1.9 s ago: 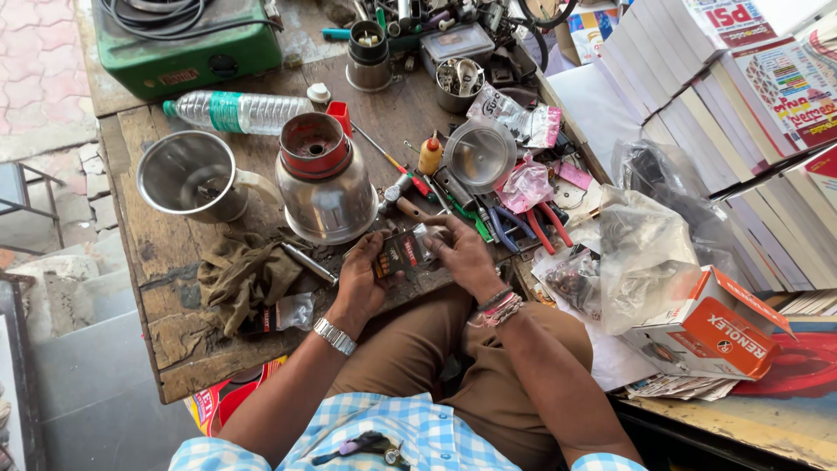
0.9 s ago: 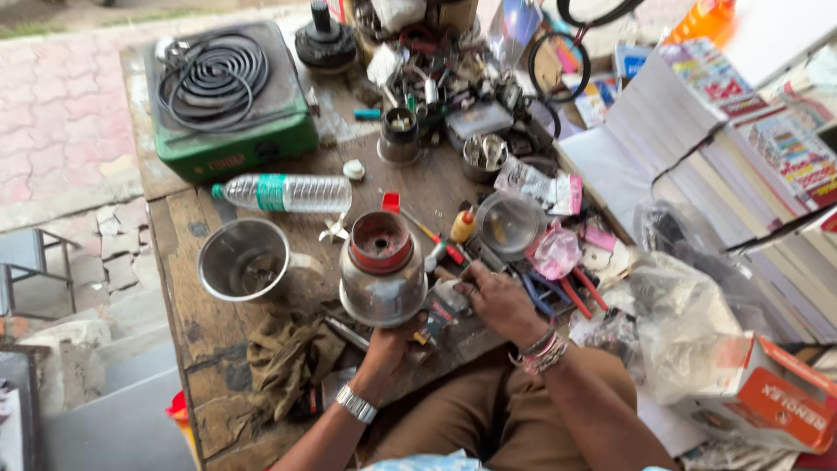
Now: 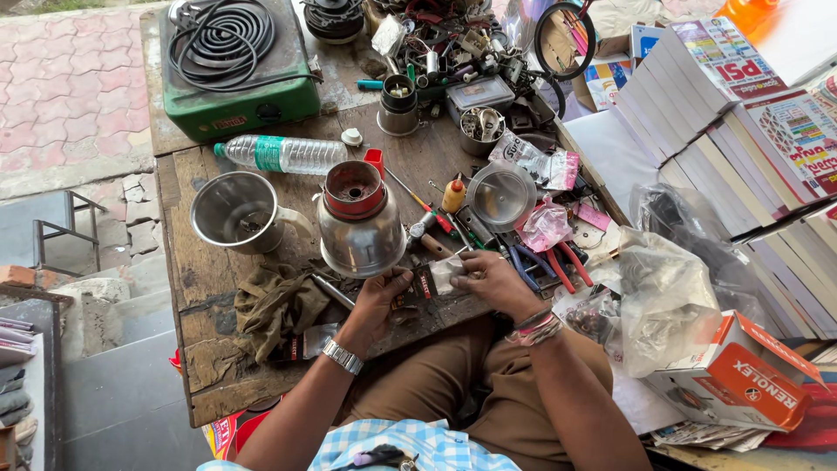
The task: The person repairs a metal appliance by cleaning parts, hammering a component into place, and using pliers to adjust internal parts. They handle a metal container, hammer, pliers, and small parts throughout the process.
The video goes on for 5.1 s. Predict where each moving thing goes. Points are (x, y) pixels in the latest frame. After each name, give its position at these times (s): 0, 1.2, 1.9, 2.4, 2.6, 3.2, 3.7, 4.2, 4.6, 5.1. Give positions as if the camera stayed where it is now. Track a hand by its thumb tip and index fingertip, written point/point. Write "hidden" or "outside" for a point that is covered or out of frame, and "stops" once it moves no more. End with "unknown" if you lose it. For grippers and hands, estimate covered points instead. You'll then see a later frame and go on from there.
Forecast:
clear plastic parts packet with black card label: (434, 277) (449, 247) (452, 265) (445, 275) (445, 269) (445, 250) (439, 266) (536, 225) (597, 250) (587, 242)
small copper bushing: hidden hidden hidden hidden hidden (467, 266) (439, 277) (438, 253) (436, 229) (434, 191)
left hand: (408, 274)/(412, 273) (412, 268)/(416, 258) (414, 268)/(422, 257) (415, 274)/(425, 267) (411, 270)/(418, 266) (417, 254)/(422, 251) (419, 256)/(424, 253) (455, 274)/(455, 258) (454, 326)/(453, 311) (360, 256)/(306, 231)
right hand: (454, 284)/(452, 272) (492, 229)/(489, 231) (496, 244)/(482, 244) (463, 270)/(457, 259) (467, 263)/(463, 248) (477, 269)/(462, 254) (451, 283)/(443, 265) (556, 225)/(558, 222) (600, 261)/(610, 262) (435, 203)/(441, 193)

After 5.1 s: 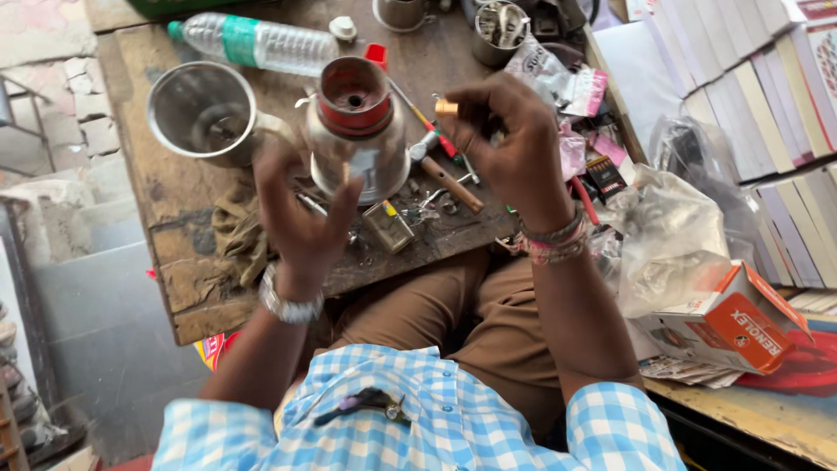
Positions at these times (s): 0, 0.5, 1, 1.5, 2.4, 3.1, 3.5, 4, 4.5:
steel mixer jar with red base and handle: (356, 133) (363, 116) (359, 122) (358, 121) (358, 119) (352, 140) stops
small copper bushing: (446, 107) (395, 81) hidden hidden (362, 86) (362, 86) (362, 86) (362, 86) hidden
ball-peen hammer with wooden handle: (443, 175) (443, 175) (443, 175) (443, 175) (443, 175) (432, 163) (428, 158) (488, 135) (490, 143)
steel punch rod: (318, 209) (318, 209) (318, 209) (318, 209) (318, 209) (331, 219) (333, 209) (226, 127) (353, 22)
left hand: (355, 180)/(292, 146) (388, 140)/(323, 38) (388, 135)/(335, 34) (394, 139)/(345, 42) (384, 138)/(322, 30) (337, 234)/(339, 232) (346, 218)/(355, 203) (219, 121)/(191, 85) (373, 50)/outside
right hand: (446, 123)/(454, 110) (397, 90)/(394, 67) (376, 99)/(361, 80) (378, 99)/(367, 86) (480, 82)/(484, 68) (454, 194)/(456, 180) (452, 173)/(450, 159) (489, 173)/(505, 141) (487, 170)/(504, 144)

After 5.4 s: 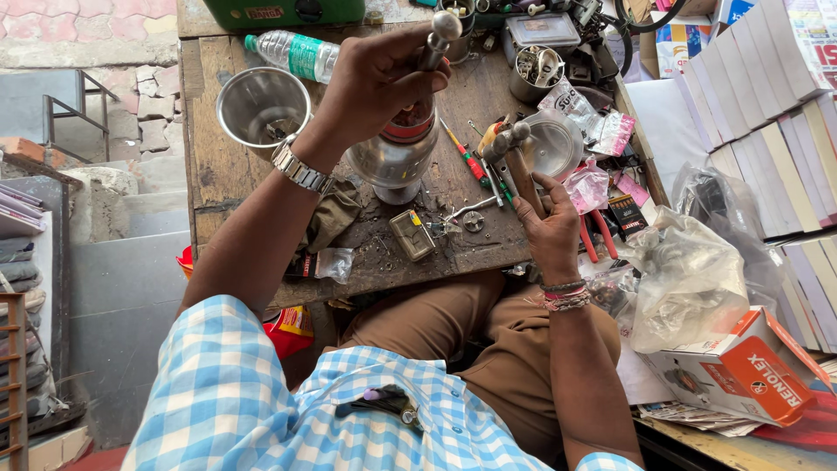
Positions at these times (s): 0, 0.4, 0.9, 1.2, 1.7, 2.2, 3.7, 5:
ball-peen hammer with wooden handle: (517, 170) (517, 171) (510, 173) (552, 101) (513, 49) (526, 40) (511, 52) (520, 36)
steel punch rod: (435, 50) (426, 49) (427, 50) (428, 54) (422, 61) (423, 61) (420, 70) (412, 67)
left hand: (438, 80)/(446, 32) (435, 76)/(422, 58) (430, 85)/(439, 53) (430, 90)/(439, 58) (429, 87)/(435, 70) (430, 91)/(434, 73) (422, 92)/(420, 81) (417, 96)/(415, 87)
right hand: (515, 199)/(533, 173) (516, 201)/(532, 176) (512, 206)/(525, 177) (555, 162)/(575, 123) (557, 92)/(573, 38) (573, 86)/(591, 46) (561, 86)/(566, 44) (597, 47)/(608, 77)

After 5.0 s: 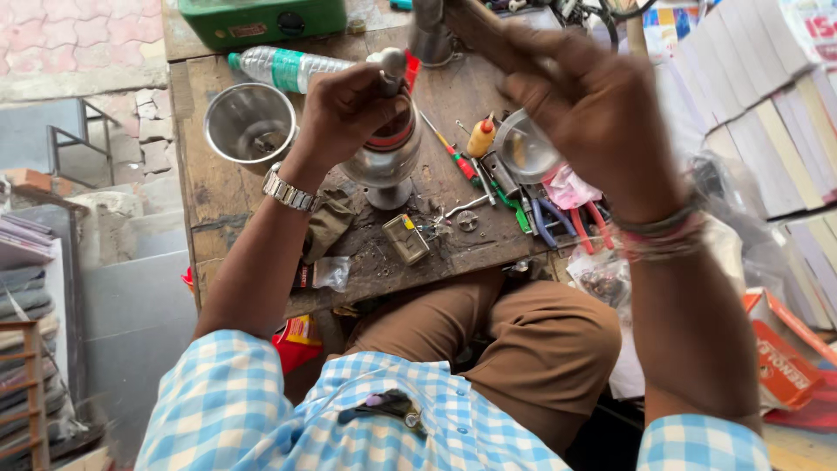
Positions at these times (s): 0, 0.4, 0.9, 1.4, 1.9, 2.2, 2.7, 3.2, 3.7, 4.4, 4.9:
steel mixer jar with red base and handle: (383, 144) (383, 144) (383, 144) (383, 144) (383, 144) (383, 144) (383, 144) (383, 144) (385, 135) (444, 192) (458, 199)
small copper bushing: hidden hidden hidden hidden hidden hidden (379, 119) (379, 119) (379, 119) (421, 157) (446, 180)
ball-peen hammer with wooden handle: (484, 37) (463, 50) (454, 59) (452, 72) (490, 49) (621, 45) (446, 237) (352, 240) (370, 246) (375, 240) (375, 240)
steel punch rod: (391, 73) (387, 80) (390, 82) (386, 85) (395, 71) (368, 59) (346, 244) (328, 224) stops
left hand: (400, 101)/(397, 92) (400, 104)/(396, 93) (403, 102)/(398, 93) (405, 96)/(401, 88) (404, 100)/(396, 92) (395, 82)/(391, 73) (342, 245)/(350, 239) (315, 177)/(311, 165) (422, 130)/(354, 34) (368, 181)/(351, 133) (417, 156)/(463, 163)
right hand: (566, 41)/(581, 70) (545, 74)/(546, 72) (488, 115)/(494, 67) (498, 118)/(500, 78) (530, 90)/(532, 44) (616, 80)/(645, 37) (467, 264)/(463, 244) (374, 276)/(359, 257) (401, 282)/(389, 260) (488, 232)/(501, 202) (512, 207)/(515, 186)

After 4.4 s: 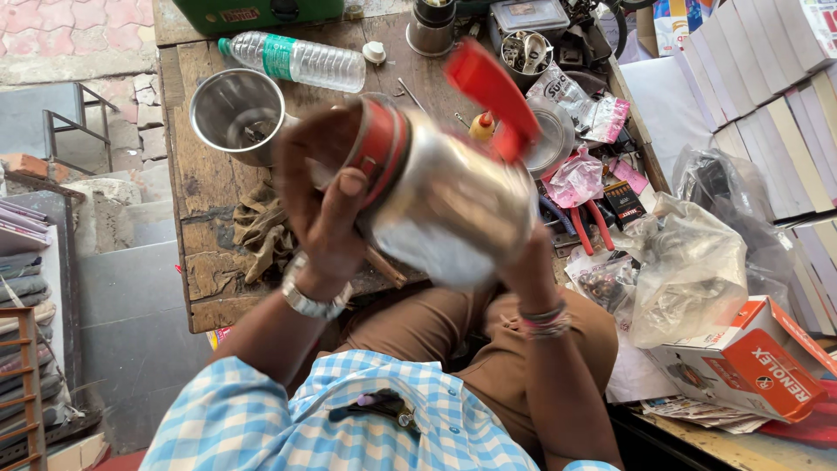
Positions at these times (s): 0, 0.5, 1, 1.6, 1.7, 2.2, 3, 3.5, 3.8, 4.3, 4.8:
steel mixer jar with red base and handle: (438, 190) (455, 195) (459, 189) (366, 235) (346, 243) (428, 245) (475, 177) (382, 109) (382, 121) (369, 139) (369, 139)
small copper bushing: (417, 150) (443, 175) (445, 169) (370, 215) (353, 221) (378, 211) (454, 180) (366, 86) (371, 103) stops
ball-peen hammer with wooden handle: (385, 267) (385, 267) (385, 267) (385, 267) (385, 267) (385, 267) (385, 267) (385, 267) (385, 267) (358, 237) (354, 246)
steel punch rod: (319, 219) (319, 219) (319, 219) (319, 219) (319, 219) (319, 219) (319, 219) (319, 219) (319, 219) (319, 219) (329, 236)
left hand: (356, 177)/(338, 127) (413, 149)/(462, 158) (417, 138)/(465, 146) (331, 218)/(363, 216) (313, 229)/(341, 225) (371, 187)/(402, 190) (487, 220)/(441, 156) (414, 114)/(336, 51) (410, 121)/(351, 69) (314, 187)/(315, 189) (318, 231)/(327, 224)
right hand: (485, 230)/(500, 199) (510, 205)/(513, 183) (509, 203)/(515, 180) (606, 171)/(612, 162) (595, 180)/(598, 174) (544, 209)/(544, 206) (548, 211)/(549, 208) (525, 210)/(528, 201) (412, 266)/(412, 253) (385, 283)/(361, 260) (378, 276)/(366, 247)

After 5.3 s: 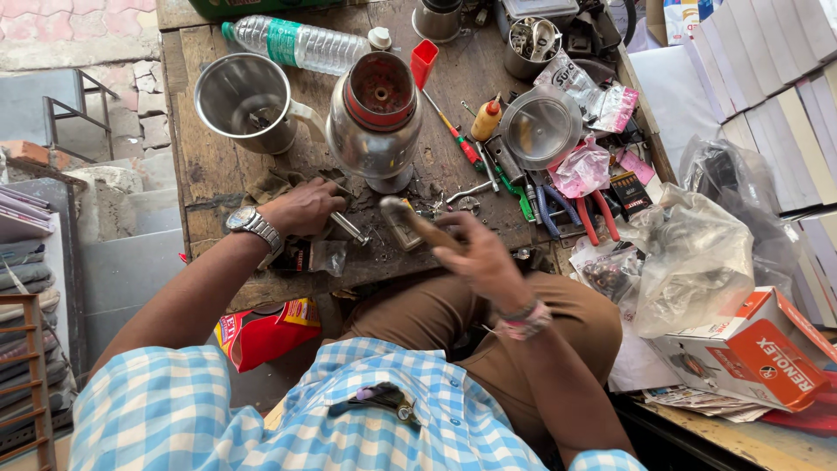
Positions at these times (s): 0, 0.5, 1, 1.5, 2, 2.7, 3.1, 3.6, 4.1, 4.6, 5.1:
ball-peen hammer with wooden handle: (425, 229) (507, 207) (539, 163) (545, 128) (571, 38) (470, 17) (471, 27) (492, 168) (390, 210) (456, 233) (456, 233)
steel punch rod: (347, 225) (355, 229) (297, 104) (382, 30) (388, 43) (391, 51) (387, 58) (352, 211) (307, 226) (341, 241) hidden
left hand: (326, 223)/(341, 210) (346, 231)/(342, 226) (329, 140)/(340, 123) (395, 61)/(394, 37) (399, 73)/(402, 51) (401, 81)/(401, 56) (403, 80)/(400, 63) (335, 208)/(349, 198) (275, 229)/(291, 226) (361, 154)/(342, 167) (410, 200)/(407, 191)
right hand: (436, 250)/(440, 220) (511, 232)/(517, 217) (540, 214)/(551, 181) (559, 184)/(577, 160) (558, 75)/(608, 28) (512, 61)/(523, 17) (510, 69)/(524, 29) (518, 224)/(515, 203) (359, 265)/(344, 245) (583, 172)/(585, 165) (525, 218)/(520, 214)

